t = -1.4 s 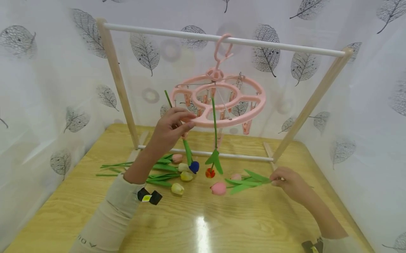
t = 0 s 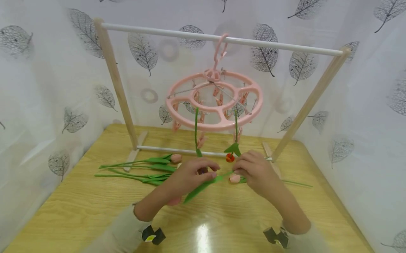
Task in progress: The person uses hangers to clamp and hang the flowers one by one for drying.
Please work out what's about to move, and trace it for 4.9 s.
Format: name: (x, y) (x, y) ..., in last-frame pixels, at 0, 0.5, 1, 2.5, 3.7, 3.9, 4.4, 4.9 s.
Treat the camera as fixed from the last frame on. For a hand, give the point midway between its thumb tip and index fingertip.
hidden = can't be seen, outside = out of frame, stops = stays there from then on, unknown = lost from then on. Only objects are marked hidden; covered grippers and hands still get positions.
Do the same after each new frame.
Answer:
bright pink tulip: (213, 181) (219, 173) (222, 164) (221, 169) (221, 174) stops
right hand: (233, 171) (227, 169) (241, 151) (245, 149) (258, 92) (254, 93) (255, 97) (254, 111)

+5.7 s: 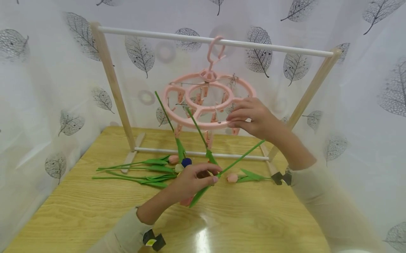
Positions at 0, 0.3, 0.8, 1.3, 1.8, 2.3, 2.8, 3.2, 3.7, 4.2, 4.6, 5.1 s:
bright pink tulip: (219, 175) (218, 175) (219, 174) (220, 177) (221, 178) (222, 179) (219, 177) (217, 174) (213, 157) (214, 145) (219, 143) (221, 144)
left hand: (220, 175) (219, 174) (219, 175) (220, 177) (221, 179) (222, 179) (220, 177) (219, 174) (212, 160) (214, 148) (220, 145) (223, 146)
right hand: (228, 124) (219, 123) (206, 124) (211, 122) (219, 118) (248, 119) (239, 124) (242, 126) (242, 127) (239, 130) stops

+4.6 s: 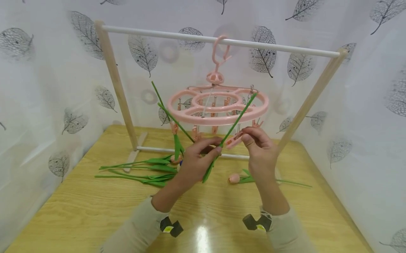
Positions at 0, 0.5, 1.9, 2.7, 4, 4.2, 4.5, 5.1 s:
bright pink tulip: (222, 143) (226, 144) (228, 144) (229, 145) (228, 143) (232, 144) (238, 148) (238, 148)
left hand: (223, 146) (226, 147) (224, 144) (223, 146) (223, 148) (224, 149) (224, 148) (221, 135)
right hand: (242, 133) (242, 133) (237, 132) (240, 130) (238, 130) (241, 128) (246, 127) (257, 132)

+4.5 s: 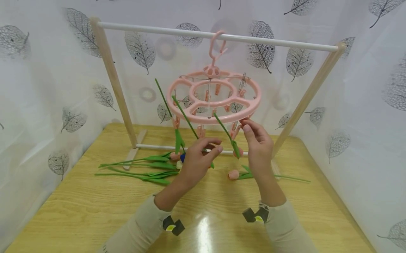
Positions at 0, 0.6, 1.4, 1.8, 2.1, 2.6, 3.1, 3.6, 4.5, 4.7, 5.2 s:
pale pink tulip: (247, 175) (247, 175) (247, 175) (247, 175) (247, 175) (247, 175) (247, 175) (247, 175) (258, 177) stops
left hand: (222, 145) (219, 132) (227, 123) (222, 123) (218, 123) (217, 123) (215, 122) (208, 123) (192, 123) (190, 121) (185, 119)
right hand: (244, 124) (255, 129) (267, 151) (268, 157) (270, 160) (266, 146) (271, 160) (278, 171) (279, 179) (280, 179) (281, 176)

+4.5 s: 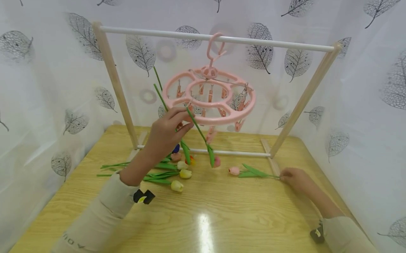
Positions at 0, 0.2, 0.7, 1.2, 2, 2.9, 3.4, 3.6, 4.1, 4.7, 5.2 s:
pale pink tulip: (260, 174) (260, 175) (258, 173) (246, 174) (221, 175) (213, 160) (219, 169) (220, 171) (221, 171) (218, 166) (216, 165)
left hand: (193, 123) (190, 121) (185, 120) (189, 119) (215, 169) (212, 166) (220, 173) (222, 174) (223, 172) (219, 169) (218, 167)
right hand: (280, 179) (281, 179) (282, 175) (267, 172) (239, 169) (245, 151) (243, 145) (242, 146) (239, 147) (255, 126) (248, 121)

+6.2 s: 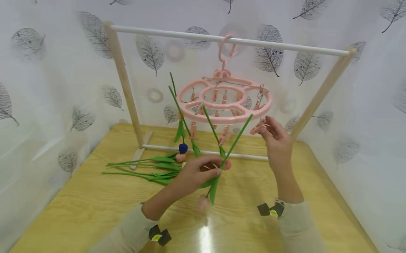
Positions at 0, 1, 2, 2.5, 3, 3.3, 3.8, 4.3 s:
pale pink tulip: (222, 166) (232, 149) (233, 146) (233, 147) (233, 149) (235, 146) (238, 142) (238, 142)
left hand: (223, 166) (234, 148) (234, 147) (233, 147) (232, 145) (229, 144) (223, 156) (197, 170)
right hand: (262, 122) (254, 133) (246, 136) (244, 135) (243, 134) (243, 134) (262, 127) (261, 116)

